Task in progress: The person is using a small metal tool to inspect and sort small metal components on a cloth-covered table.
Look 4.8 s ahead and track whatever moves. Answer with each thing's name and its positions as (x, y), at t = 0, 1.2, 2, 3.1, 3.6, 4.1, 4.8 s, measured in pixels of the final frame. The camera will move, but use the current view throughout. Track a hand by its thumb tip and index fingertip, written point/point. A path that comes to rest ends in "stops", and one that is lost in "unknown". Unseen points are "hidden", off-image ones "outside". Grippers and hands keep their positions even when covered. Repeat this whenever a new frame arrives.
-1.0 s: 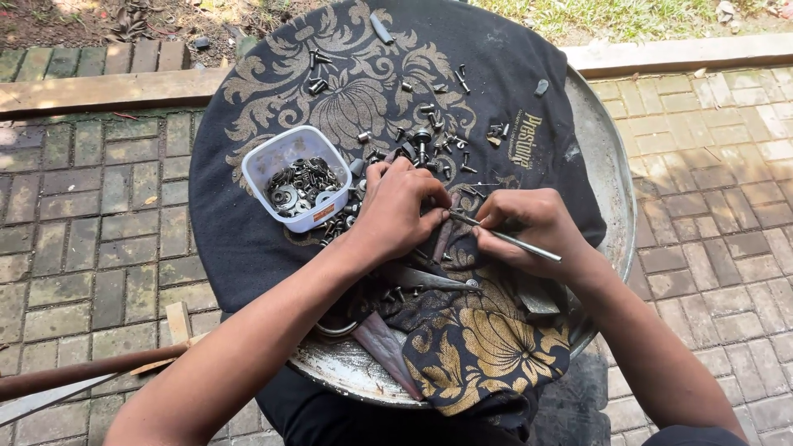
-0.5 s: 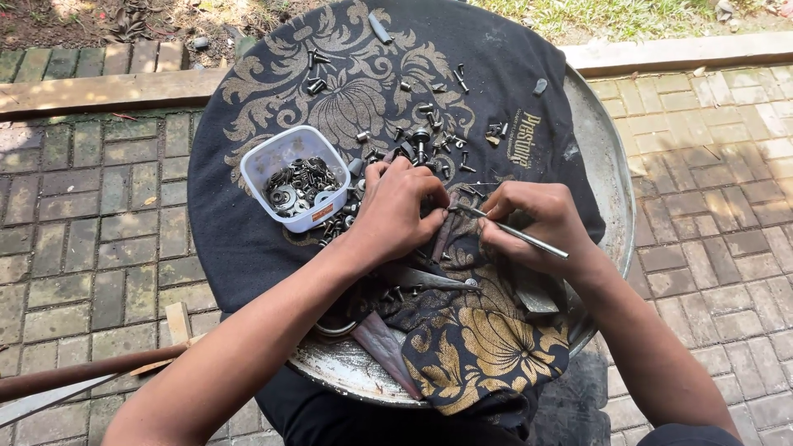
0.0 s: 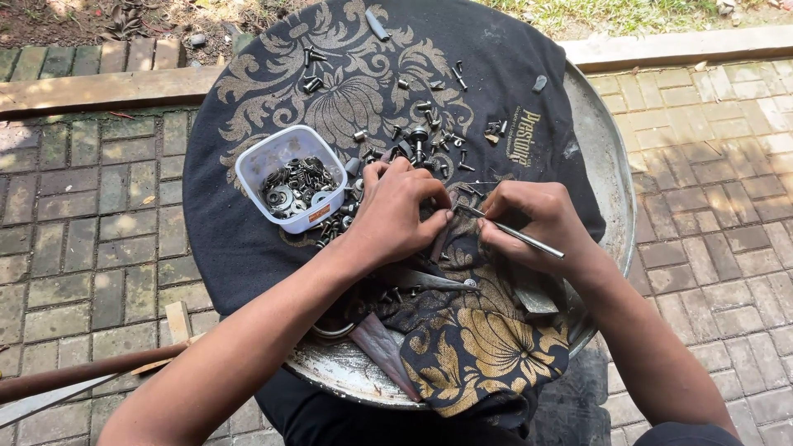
slim metal hand tool: (508, 230) (486, 223) (504, 228) (504, 227) (506, 226) (507, 229) (506, 221)
right hand: (481, 222)/(493, 222) (465, 216)/(463, 211) (479, 219)/(495, 227) (479, 221)/(496, 228) (481, 222)/(497, 228) (482, 225)/(497, 232) (483, 222)/(492, 226)

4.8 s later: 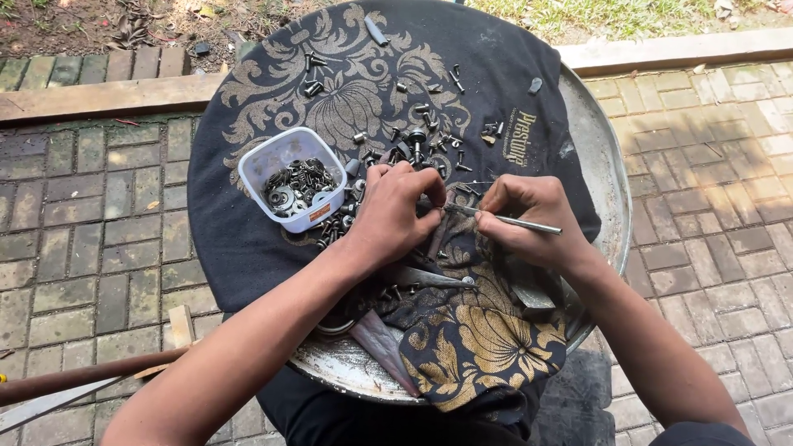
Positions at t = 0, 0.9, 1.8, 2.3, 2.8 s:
left hand: (438, 213)/(439, 204) (438, 211)/(443, 205) (441, 208)/(448, 200) (443, 208)/(448, 202) (446, 210)/(454, 197)
right hand: (481, 221)/(490, 224) (479, 219)/(495, 223) (476, 220)/(494, 228) (477, 224)/(497, 230) (484, 237)/(508, 233)

